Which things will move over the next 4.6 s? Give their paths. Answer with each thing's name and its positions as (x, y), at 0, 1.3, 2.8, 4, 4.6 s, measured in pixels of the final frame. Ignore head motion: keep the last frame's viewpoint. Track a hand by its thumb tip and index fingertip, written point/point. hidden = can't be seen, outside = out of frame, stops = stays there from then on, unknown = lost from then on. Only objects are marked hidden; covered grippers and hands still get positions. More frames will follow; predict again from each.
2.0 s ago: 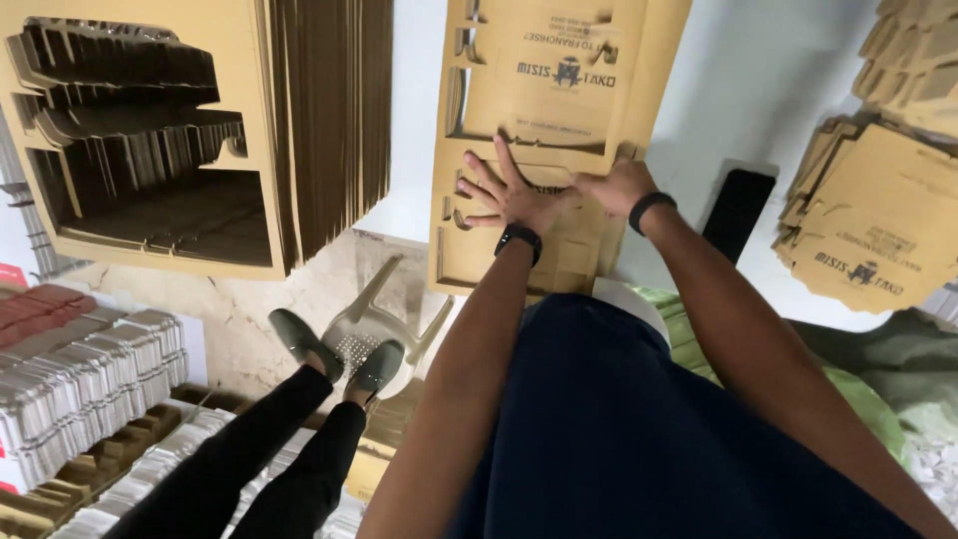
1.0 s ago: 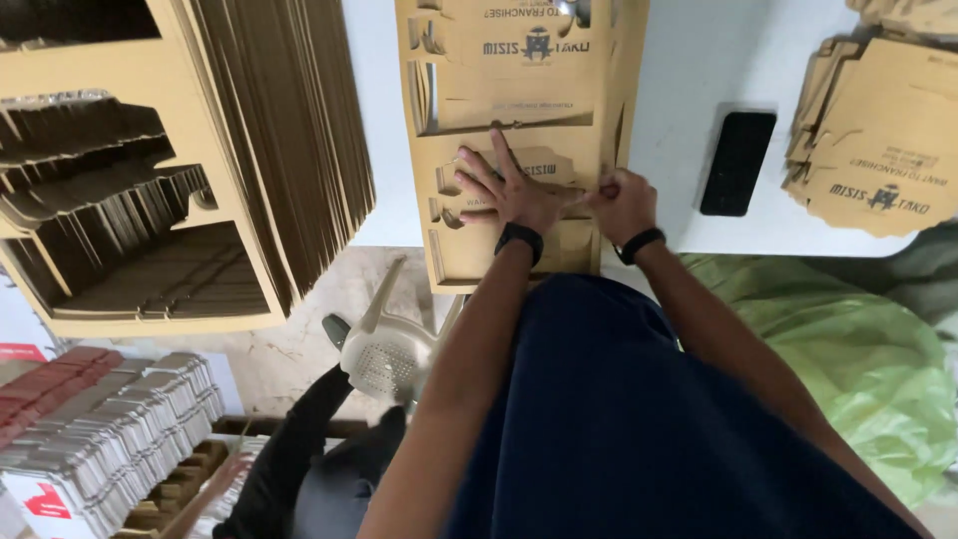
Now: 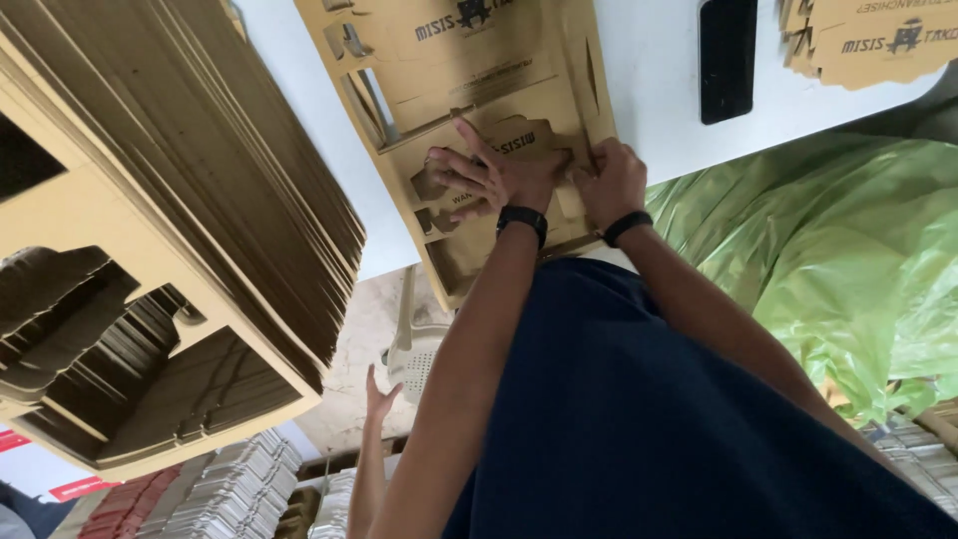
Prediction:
left hand: (518, 125)/(442, 125) (578, 184)/(512, 122) (540, 141)/(466, 121) stops
right hand: (573, 176)/(594, 159) (593, 212)/(611, 199) (560, 132)/(592, 126) (581, 114)/(574, 131) (574, 107)/(574, 122)

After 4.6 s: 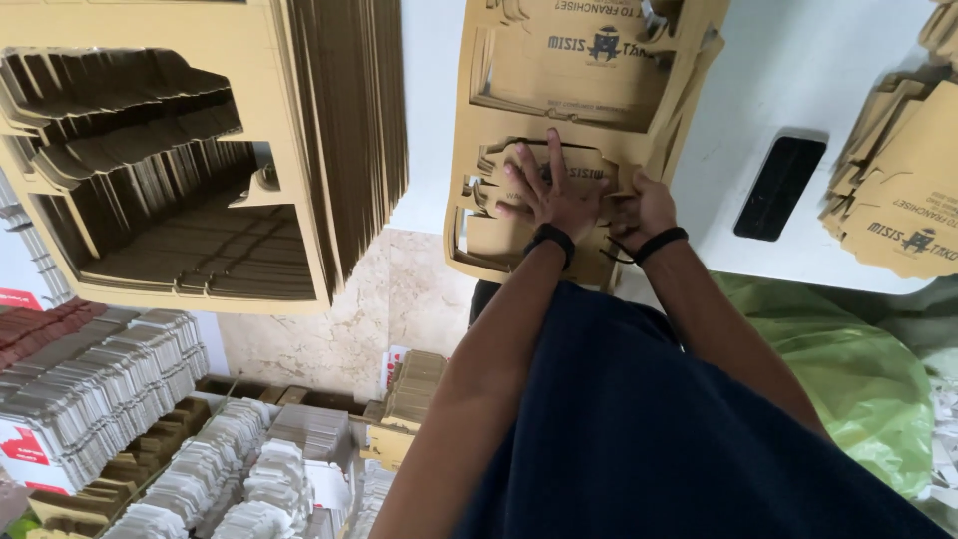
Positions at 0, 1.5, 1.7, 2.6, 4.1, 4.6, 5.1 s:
bunch of brown cardboard cutout frames: (566, 129) (571, 128) (567, 124) (693, 132) (455, 74) outside outside
left hand: (604, 181)/(547, 132) (525, 151)/(505, 79) (499, 159)/(488, 89) (595, 190)/(697, 114) unknown
right hand: (637, 170)/(629, 182) (652, 171)/(640, 197) (665, 164)/(646, 192) (820, 196)/(762, 168) outside (138, 247)/(76, 160) outside

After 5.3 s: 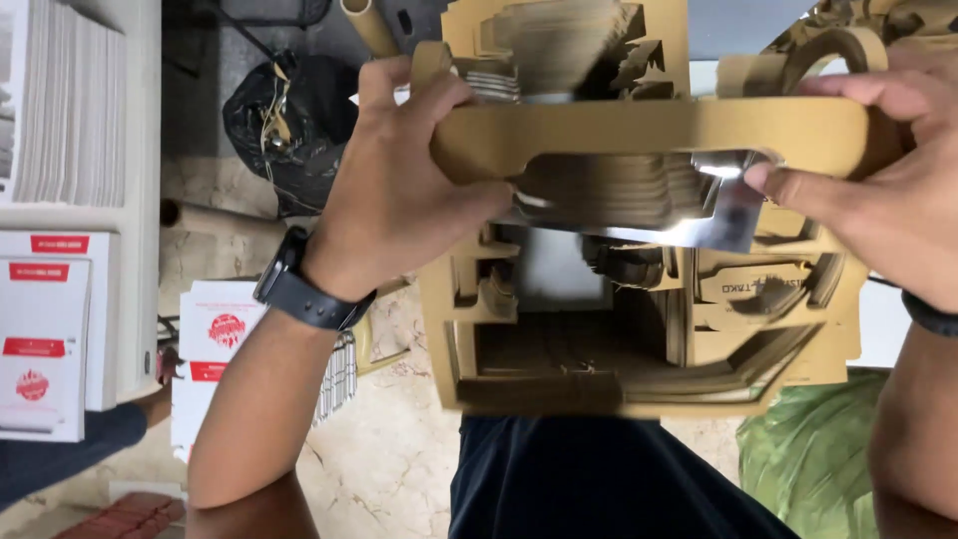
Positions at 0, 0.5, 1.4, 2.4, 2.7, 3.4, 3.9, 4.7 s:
bunch of brown cardboard cutout frames: (644, 150) (608, 161) (577, 185) (582, 200) (590, 200) stops
left hand: (497, 194)/(481, 119) (492, 203)/(475, 135) (495, 1)/outside (494, 19)/outside (489, 21)/outside (490, 21)/outside (489, 16)/outside (500, 7)/outside
right hand: (757, 171)/(815, 85) (665, 186)/(708, 118) (626, 215)/(656, 162) outside (645, 4)/outside outside outside (625, 11)/outside

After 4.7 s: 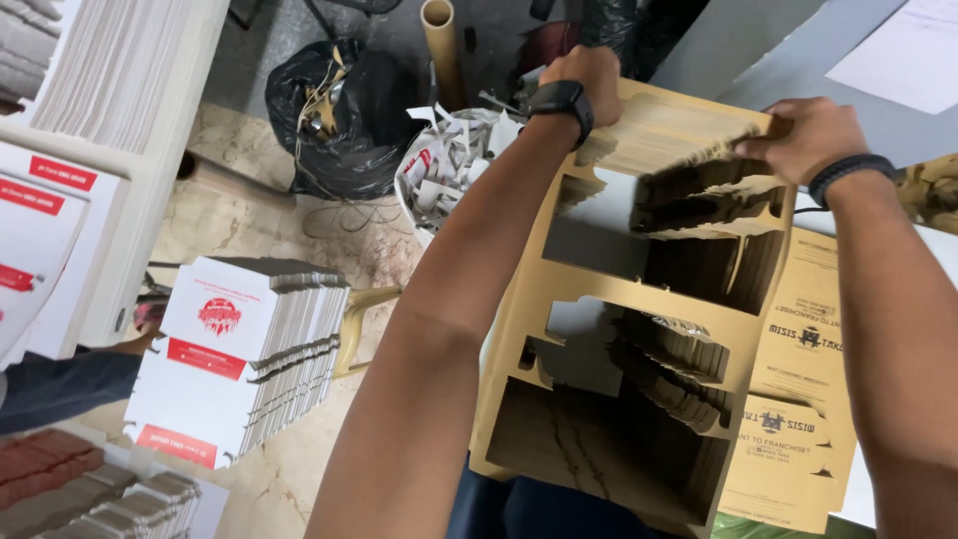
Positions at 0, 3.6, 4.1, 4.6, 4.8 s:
bunch of brown cardboard cutout frames: (636, 292) (585, 214) hidden hidden hidden
left hand: (605, 99)/(607, 76) outside outside (724, 516)/(684, 496) (721, 493)/(707, 482)

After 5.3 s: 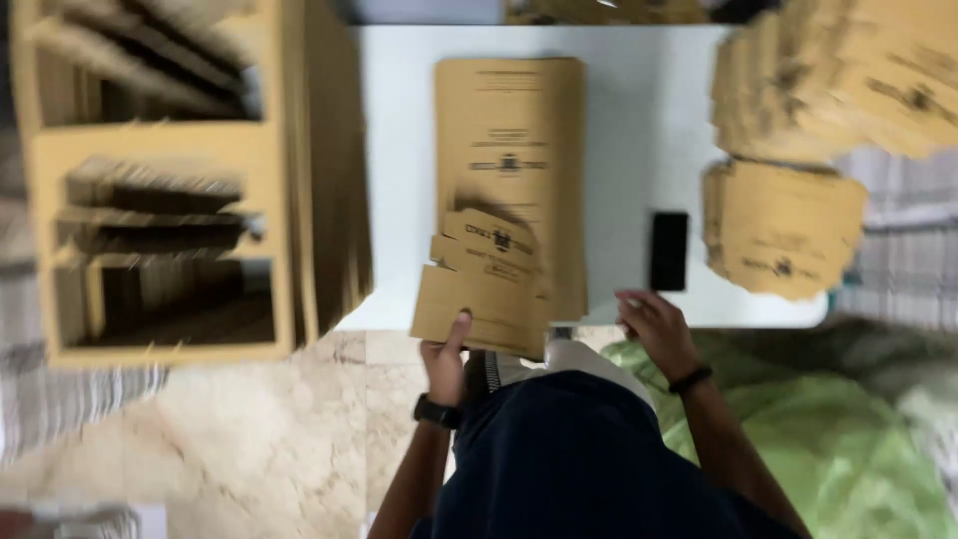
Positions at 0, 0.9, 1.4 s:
bunch of printed brown die-cut box blanks: (486, 281) (792, 252) (787, 231)
left hand: (467, 309)/(453, 303) (627, 246)/(616, 236) (510, 322)/(505, 318)
right hand: (622, 305)/(623, 296) (844, 282)/(818, 274) (814, 268)/(788, 273)

